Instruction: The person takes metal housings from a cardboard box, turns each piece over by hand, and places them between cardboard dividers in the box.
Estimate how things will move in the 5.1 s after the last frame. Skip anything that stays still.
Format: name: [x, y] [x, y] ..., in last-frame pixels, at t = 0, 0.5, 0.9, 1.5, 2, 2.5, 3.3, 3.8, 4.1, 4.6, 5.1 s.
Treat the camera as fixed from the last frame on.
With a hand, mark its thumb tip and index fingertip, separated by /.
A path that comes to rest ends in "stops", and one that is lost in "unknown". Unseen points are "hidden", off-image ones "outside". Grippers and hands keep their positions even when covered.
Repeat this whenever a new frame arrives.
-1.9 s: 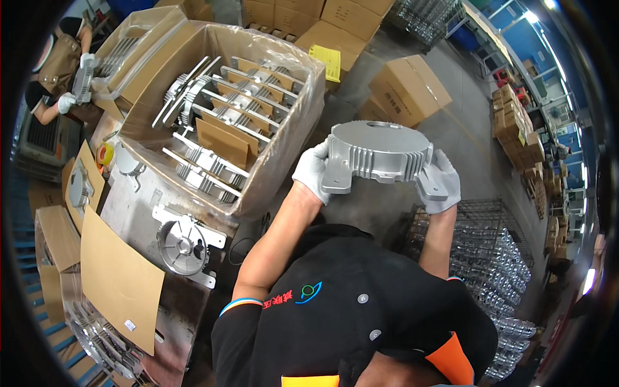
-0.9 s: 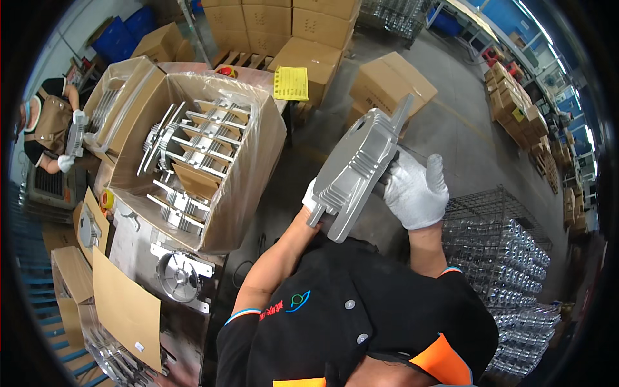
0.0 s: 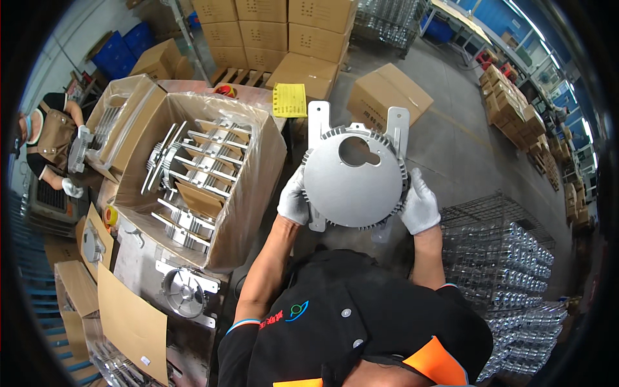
silver finned metal housing: [354, 177] [373, 192] [392, 193] [376, 194] [331, 121] [232, 110] [181, 152] [176, 163] [183, 171] [180, 180] [189, 175]
brown cardboard divider: [198, 201] [198, 201] [198, 201] [198, 201] [210, 206] [214, 198] [218, 199] [223, 210] [216, 212] [220, 218] [221, 212]
left hand: [308, 170]/[318, 159] [307, 157]/[333, 159] [356, 187]/[354, 165] [341, 186]/[337, 166] [219, 179]/[217, 177] [181, 193]/[181, 183] [183, 186]/[180, 179] [196, 188]/[198, 184] [184, 205]/[191, 200] [186, 221]/[199, 200] [188, 217]/[193, 213]
right hand: [419, 170]/[393, 166] [433, 160]/[419, 179] [454, 174]/[443, 162] [439, 191]/[416, 176] [405, 103]/[386, 92] [280, 63]/[262, 68] [196, 98]/[191, 110] [188, 106]/[182, 117] [183, 125]/[183, 140] [170, 139]/[174, 155] [182, 135]/[189, 151]

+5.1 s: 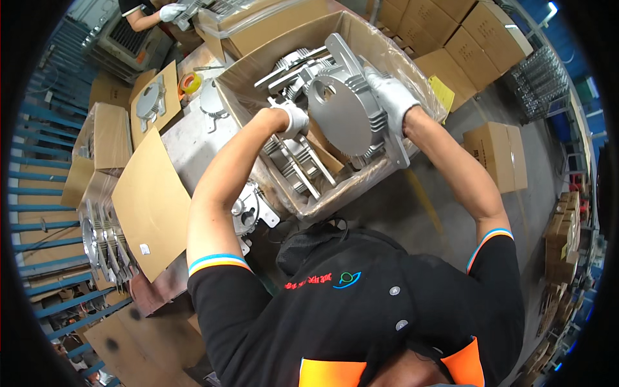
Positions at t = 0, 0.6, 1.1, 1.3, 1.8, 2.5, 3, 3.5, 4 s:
silver finned metal housing: [348, 111] [329, 116] [324, 122] [322, 124] [324, 131] [316, 138] [310, 133] [321, 140] [321, 140]
silver finned metal housing: [341, 100] [341, 100] [341, 100] [341, 100] [341, 100] [341, 100] [341, 100] [341, 100] [374, 125]
brown cardboard divider: [324, 153] [310, 149] [308, 145] [308, 142] [311, 148] hidden hidden hidden hidden
left hand: [293, 138]/[299, 137] [282, 123]/[295, 121] [285, 109]/[288, 109] [285, 112]/[288, 111] [291, 122]/[298, 126] [286, 120]/[299, 119] [286, 97]/[278, 103] [324, 113]/[318, 112] [328, 108]/[316, 111]
right hand: [366, 68]/[355, 86] [330, 70]/[324, 91] [320, 93]/[325, 111] [316, 113]/[326, 119] [320, 121]/[330, 125] [317, 134]/[323, 128] [308, 136]/[314, 138] [345, 145]/[353, 145] [352, 139]/[353, 141]

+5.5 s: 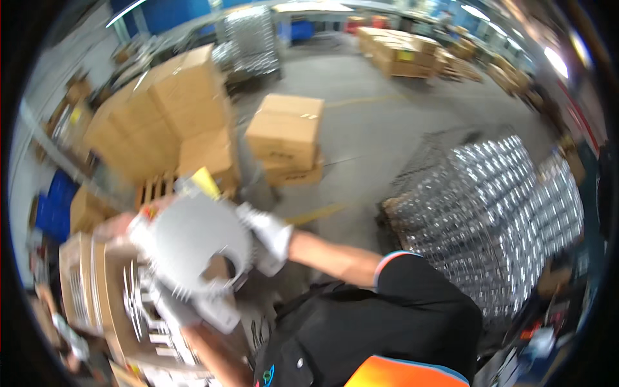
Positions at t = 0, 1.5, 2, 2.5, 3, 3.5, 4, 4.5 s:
silver finned metal housing: [198, 247] [207, 276] [204, 275] [208, 279] [227, 275] [237, 265] [252, 254] [242, 271]
left hand: [160, 279]/[160, 265] [193, 265]/[209, 247] [192, 266]/[206, 248] [186, 272]/[202, 256] [190, 245]/[211, 241] [213, 248]/[227, 244] [220, 240]/[234, 231] [231, 259]/[242, 239]
right hand: [241, 208]/[221, 221] [286, 193]/[267, 205] [282, 192]/[263, 201] [293, 198]/[277, 207] [280, 189]/[259, 199] [313, 195]/[285, 199] [338, 192]/[310, 188] [327, 211]/[305, 201]

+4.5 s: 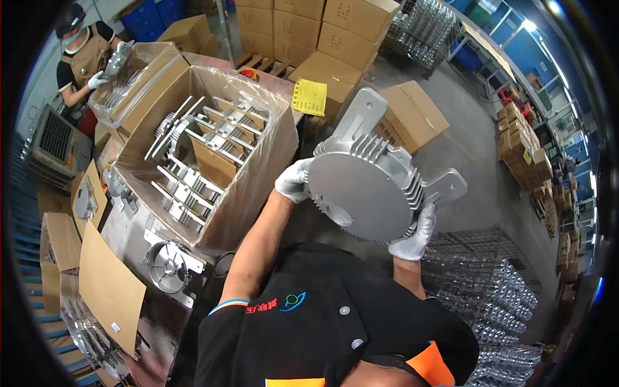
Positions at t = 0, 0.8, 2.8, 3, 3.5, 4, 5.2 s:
silver finned metal housing: [368, 189] [372, 181] [357, 184] [352, 181] [353, 201] [275, 179] [186, 94]
left hand: [315, 168]/[333, 161] [349, 208]/[353, 162] [333, 168]/[338, 161] [327, 174]/[331, 154] [294, 155]/[314, 162] [244, 142]/[278, 137] [212, 174]/[213, 168]
right hand: [431, 208]/[417, 184] [397, 181]/[389, 169] [420, 207]/[407, 200] [420, 194]/[405, 176] [436, 165]/[412, 144] [381, 154]/[361, 146] [232, 42]/[226, 57]

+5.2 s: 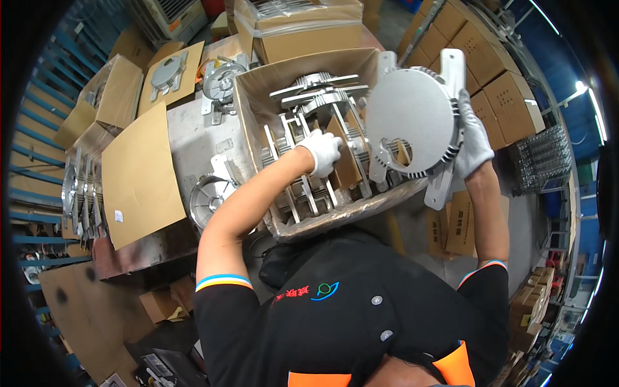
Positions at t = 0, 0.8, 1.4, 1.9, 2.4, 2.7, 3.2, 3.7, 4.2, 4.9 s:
silver finned metal housing: [414, 123] [341, 162] [347, 165] stops
silver finned metal housing: [354, 145] [354, 145] [354, 145] [359, 154] [432, 104] [460, 144] [452, 199] [465, 213] [477, 223] [478, 232]
brown cardboard divider: [343, 160] [329, 174] hidden hidden hidden hidden hidden hidden hidden hidden
left hand: [329, 166]/[332, 160] [313, 160]/[321, 158] [345, 155]/[340, 151] [334, 153]/[335, 148] [337, 151]/[341, 146] [343, 154]/[337, 150] [346, 150]/[341, 146] [343, 150]/[340, 144] [413, 158]/[411, 151] [440, 182]/[445, 190]
right hand: [460, 95]/[439, 96] [331, 134]/[335, 142] [370, 145]/[370, 144] [348, 170]/[356, 159] [472, 85]/[461, 90] [507, 137]/[488, 127] [498, 206]/[484, 189] [506, 225]/[496, 207] [515, 228]/[504, 211] [510, 240]/[503, 226]

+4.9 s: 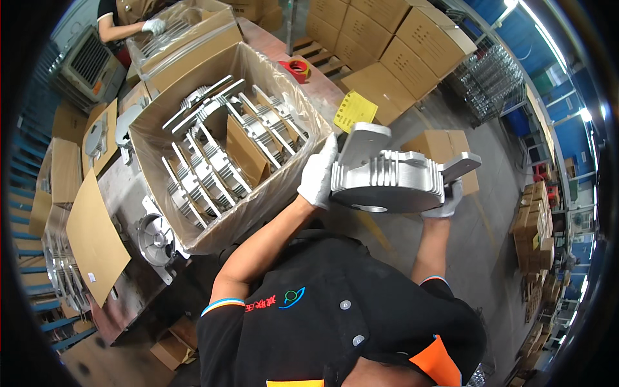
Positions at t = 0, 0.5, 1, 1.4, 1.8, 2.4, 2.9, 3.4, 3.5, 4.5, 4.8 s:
silver finned metal housing: [389, 179] [397, 179] [381, 169] [382, 173] [387, 173] [386, 173] [390, 174] [398, 188] [395, 184] [379, 162] [371, 158]
left hand: [331, 142]/[347, 148] [350, 130]/[386, 158] [352, 137]/[368, 138] [343, 148]/[355, 147] [359, 170]/[372, 170] [352, 168]/[366, 167] [351, 161]/[360, 149] [370, 156]/[376, 157] [364, 161]/[367, 153] [251, 157]/[256, 148] [250, 158]/[257, 142]
right hand: [457, 173]/[440, 160] [415, 165]/[410, 153] [410, 171]/[404, 161] [430, 175]/[418, 165] [465, 175]/[433, 155] [478, 174]/[424, 154] [460, 174]/[431, 163] [472, 197]/[445, 207] [459, 205]/[440, 206] [454, 174]/[431, 182] [453, 145]/[427, 169]

